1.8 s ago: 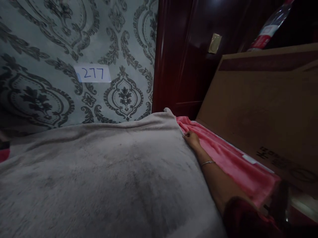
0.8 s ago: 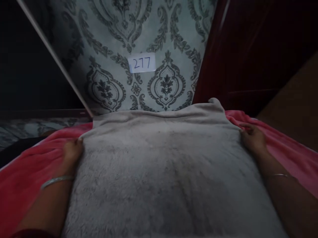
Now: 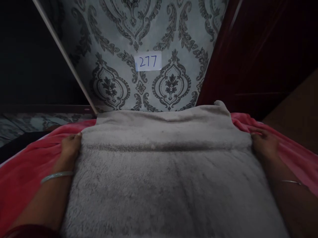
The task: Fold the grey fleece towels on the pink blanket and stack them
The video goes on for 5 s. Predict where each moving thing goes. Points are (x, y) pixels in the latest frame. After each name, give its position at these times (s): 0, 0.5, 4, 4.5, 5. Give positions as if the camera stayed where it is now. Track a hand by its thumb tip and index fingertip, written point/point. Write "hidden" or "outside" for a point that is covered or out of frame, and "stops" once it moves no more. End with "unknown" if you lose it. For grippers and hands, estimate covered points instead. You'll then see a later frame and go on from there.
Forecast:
grey fleece towel: (168, 172) (166, 171) (155, 161) (155, 162) (161, 165)
right hand: (252, 134)/(249, 129) (245, 128)/(243, 127) (226, 148)/(223, 144) (226, 139)/(225, 139) (224, 145)/(224, 143)

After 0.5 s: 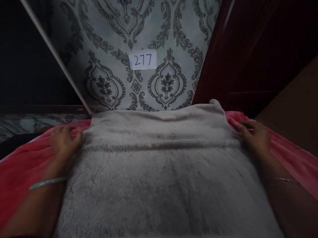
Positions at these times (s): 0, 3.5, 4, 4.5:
grey fleece towel: (163, 171) (152, 161) (152, 161) (157, 165)
right hand: (238, 127)/(236, 125) (220, 146)/(217, 142) (220, 137)/(219, 137) (218, 143)/(218, 141)

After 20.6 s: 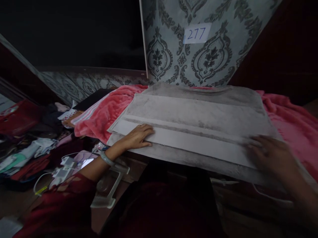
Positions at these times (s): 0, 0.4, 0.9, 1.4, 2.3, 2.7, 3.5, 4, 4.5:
grey fleece towel: (196, 126) (190, 123) (180, 121) (195, 115) (197, 126) (197, 126) (190, 123) (182, 122) (177, 119)
left hand: (152, 145)/(155, 134) (147, 136)/(153, 135) (142, 133)/(148, 131) (132, 101)/(137, 97) (125, 134)/(134, 128) (127, 134)/(138, 128) (144, 135)/(156, 131) (160, 140)/(175, 135) (198, 145)/(209, 138)

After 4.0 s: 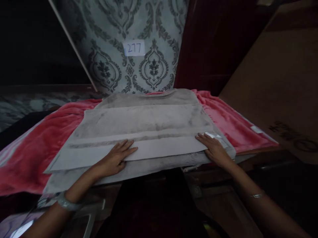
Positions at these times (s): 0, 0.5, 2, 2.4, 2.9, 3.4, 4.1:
left hand: (123, 159)/(137, 148) (161, 151)/(168, 140) (151, 136)/(150, 138) (151, 135)/(150, 136) (148, 135)/(148, 138) (140, 148)/(138, 146) (143, 148)/(141, 147)
right hand: (206, 148)/(195, 137) (195, 141)/(193, 131) (153, 130)/(149, 132) (150, 113)/(144, 112) (140, 115)/(133, 114) (132, 114)/(126, 112) (110, 126)/(101, 127)

